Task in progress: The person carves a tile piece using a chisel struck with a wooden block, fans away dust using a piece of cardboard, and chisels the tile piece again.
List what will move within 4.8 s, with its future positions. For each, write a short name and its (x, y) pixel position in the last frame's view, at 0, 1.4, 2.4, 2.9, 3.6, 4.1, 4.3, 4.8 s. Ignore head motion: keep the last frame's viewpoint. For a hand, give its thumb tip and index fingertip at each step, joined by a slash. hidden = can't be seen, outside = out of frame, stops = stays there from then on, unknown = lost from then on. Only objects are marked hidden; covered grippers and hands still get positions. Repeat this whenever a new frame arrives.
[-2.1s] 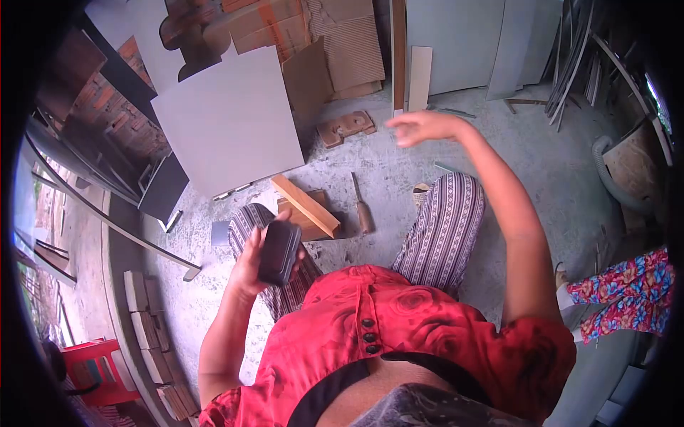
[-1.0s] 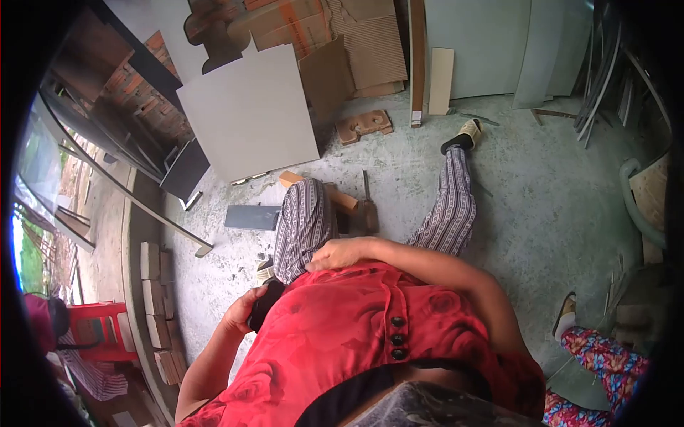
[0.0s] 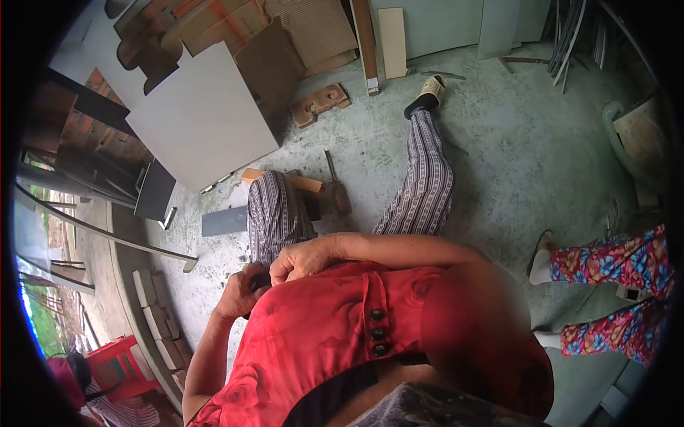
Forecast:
long wooden block: (290, 181) (290, 181) (290, 181) (290, 181) (290, 181) (280, 182) (277, 177) (343, 139)
square wood-grain board: (310, 206) (310, 206) (310, 206) (310, 206) (310, 206) (269, 201) (269, 200) (281, 182)
left hand: (271, 289)/(268, 275) (268, 272)/(269, 268) (275, 291)/(279, 273) (265, 322)/(261, 316) (269, 218)/(264, 224) (273, 211)/(264, 226) (272, 209)/(267, 221) (285, 201)/(277, 209)
right hand: (285, 295)/(289, 293) (290, 286)/(287, 285) (295, 276)/(292, 274) (320, 196)/(323, 198) (318, 205)/(316, 177) (306, 200)/(310, 178) (297, 186)/(303, 188) (347, 168)/(351, 174)

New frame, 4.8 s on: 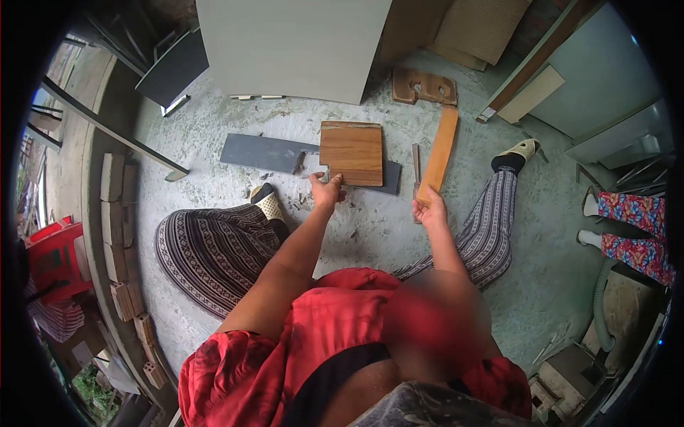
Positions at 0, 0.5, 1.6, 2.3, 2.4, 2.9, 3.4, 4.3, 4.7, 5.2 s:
long wooden block: (439, 153) (445, 154) (456, 154) (456, 154) (456, 154) (456, 153) (465, 139) (432, 126) (413, 136) (397, 149)
wooden-handled chisel: (417, 181) (417, 181) (419, 184) (377, 179) (361, 154) (341, 139) (355, 135) (362, 139) (360, 137) (349, 136)
square wood-grain board: (352, 154) (338, 148) (347, 172) stops
left hand: (341, 175)/(323, 174) (312, 157)/(312, 154) (335, 187)/(325, 195) (384, 179)/(379, 166) (382, 161)/(370, 153) (357, 144)/(347, 147) (365, 148)/(355, 142) (366, 156)/(360, 144) (364, 155)/(358, 145) (358, 148)/(353, 140)
right hand: (427, 185)/(423, 190) (425, 193)/(446, 189) (408, 200)/(418, 195) (426, 168)/(419, 171) (451, 153)/(453, 148) (447, 189)/(467, 176) (463, 194)/(452, 163) (418, 208)/(437, 175) (411, 211)/(430, 179) (402, 215)/(413, 187)

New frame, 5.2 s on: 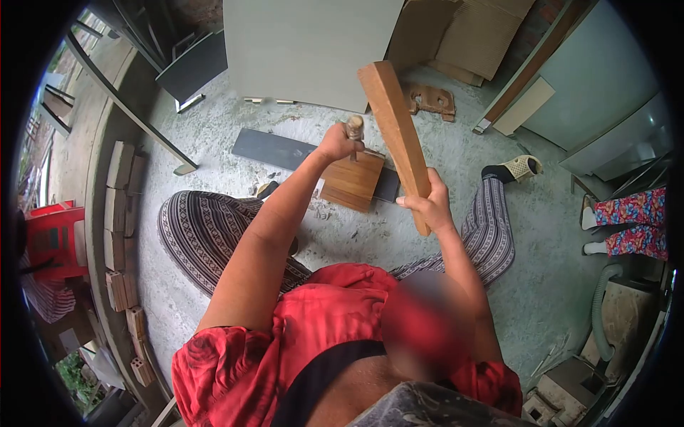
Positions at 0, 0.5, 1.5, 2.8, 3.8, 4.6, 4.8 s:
long wooden block: (399, 142) (440, 99) (462, 88) (408, 95) (442, 90) (411, 99) (376, 121)
right hand: (403, 198)/(413, 175) (415, 178)/(436, 145) (403, 171)/(425, 142) (393, 174)/(411, 143) (399, 169)/(422, 138) (398, 175)/(414, 145) (388, 182)/(406, 158)

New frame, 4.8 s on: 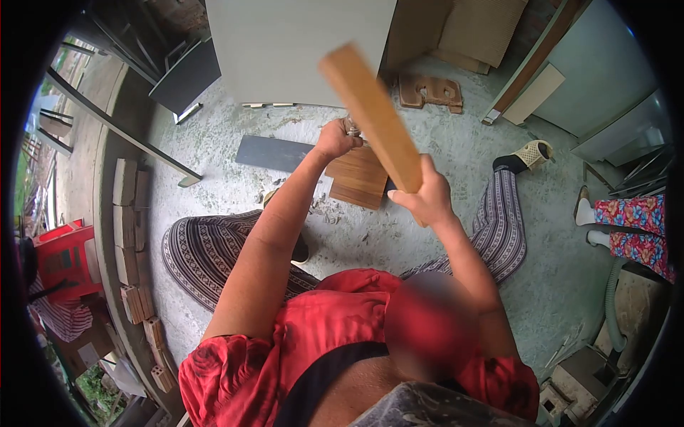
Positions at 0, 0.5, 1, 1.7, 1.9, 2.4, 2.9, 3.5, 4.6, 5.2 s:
long wooden block: (378, 126) (392, 137) (383, 149) (436, 81) (402, 96) (391, 103) (450, 112) (317, 108) (433, 172) (445, 169)
wooden-handled chisel: (352, 127) (351, 128) (349, 124) (347, 119) (348, 120) (346, 119) (316, 151) (325, 184) (335, 186) (304, 153)
square wood-grain board: (359, 176) (359, 176) (359, 176) (359, 176) (359, 176) (359, 176) (359, 176) (349, 175) (351, 164) (330, 146)
long gray notched tile: (301, 156) (301, 156) (301, 156) (301, 156) (301, 156) (301, 156) (301, 156) (301, 156) (301, 156) (348, 161)
left hand: (360, 143)/(355, 136) (359, 144)/(354, 137) (359, 139)/(354, 130) (353, 135)/(347, 126) (355, 136)/(351, 125) (352, 132)/(348, 126) (329, 145)/(322, 152) (335, 183)/(335, 184) (343, 183)/(346, 181) (317, 151)/(317, 152)
right hand: (395, 193)/(413, 164) (397, 196)/(412, 166) (399, 200)/(413, 173) (406, 183)/(420, 152) (391, 185)/(411, 157) (392, 186)/(409, 159) (415, 178)/(423, 157) (385, 178)/(392, 156) (425, 196)/(444, 189) (380, 202)/(387, 166)

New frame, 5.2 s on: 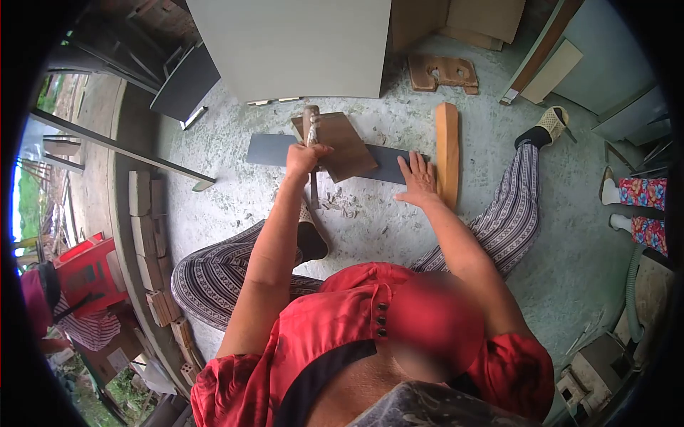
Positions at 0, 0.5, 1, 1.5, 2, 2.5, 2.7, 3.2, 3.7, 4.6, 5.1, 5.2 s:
long wooden block: (447, 156) (447, 156) (447, 156) (447, 156) (447, 156) (447, 156) (447, 156) (447, 156) (476, 175) (470, 282) outside (314, 323)
wooden-handled chisel: (312, 153) (249, 163) (298, 188) (336, 193) (269, 194) (344, 182) (333, 177) (334, 180) (327, 130) (327, 131) (342, 131) (344, 131)
square wood-grain board: (337, 146) (279, 159) (337, 202) (360, 185) (292, 183) (378, 177) (368, 168) stops
long gray notched tile: (358, 160) (337, 152) (336, 138) (347, 128) (351, 127) (351, 130) (350, 129) (351, 155) (362, 152) stops
left hand: (326, 149)/(326, 150) (265, 159)/(259, 164) (312, 194)/(317, 196) (349, 197)/(342, 197) (286, 192)/(284, 195) (355, 181)/(352, 180) (342, 175)/(340, 172) (344, 172)/(348, 172) (354, 128)/(341, 124) (345, 129)/(330, 125) (360, 135)/(346, 124) (361, 136)/(349, 125)
right hand: (397, 196)/(403, 157) (402, 189)/(399, 152) (408, 153)/(408, 140) (429, 146)/(428, 124) (429, 148)/(427, 115) (432, 156)/(432, 120) (430, 157)/(430, 120) (431, 199)/(426, 159) (449, 171)/(471, 148) (486, 188)/(476, 168) (402, 222)/(417, 167) (394, 218)/(422, 151)

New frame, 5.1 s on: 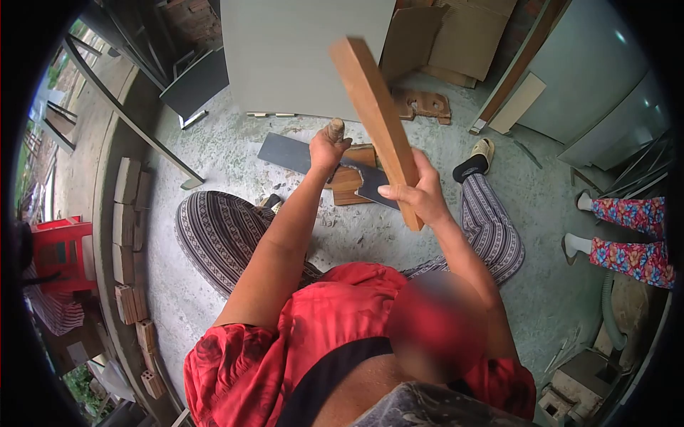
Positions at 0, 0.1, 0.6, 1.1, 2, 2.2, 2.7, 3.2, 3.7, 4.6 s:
long wooden block: (381, 128) (375, 78) (304, 54) (304, 52) (303, 48) (333, 114) (321, 121) (333, 126) (354, 64) (332, 125)
wooden-handled chisel: (335, 138) (336, 138) (325, 136) (326, 137) (329, 139) (324, 136) (323, 139) (322, 142) (313, 140) (318, 144)
left hand: (349, 142)/(338, 133) (350, 143)/(341, 134) (341, 140)/(329, 139) (340, 140)/(329, 138) (344, 143)/(336, 140) (343, 139)/(334, 136) (341, 141)/(332, 132) (343, 142)/(336, 139) (331, 141)/(322, 143) (339, 146)/(333, 143)
right hand: (386, 188)/(398, 151) (382, 174)/(403, 129) (369, 165)/(389, 124) (364, 164)/(388, 119) (364, 175)/(386, 130) (374, 188)/(385, 161) (370, 189)/(381, 157) (373, 191)/(385, 161) (370, 175)/(388, 136) (365, 196)/(374, 169)

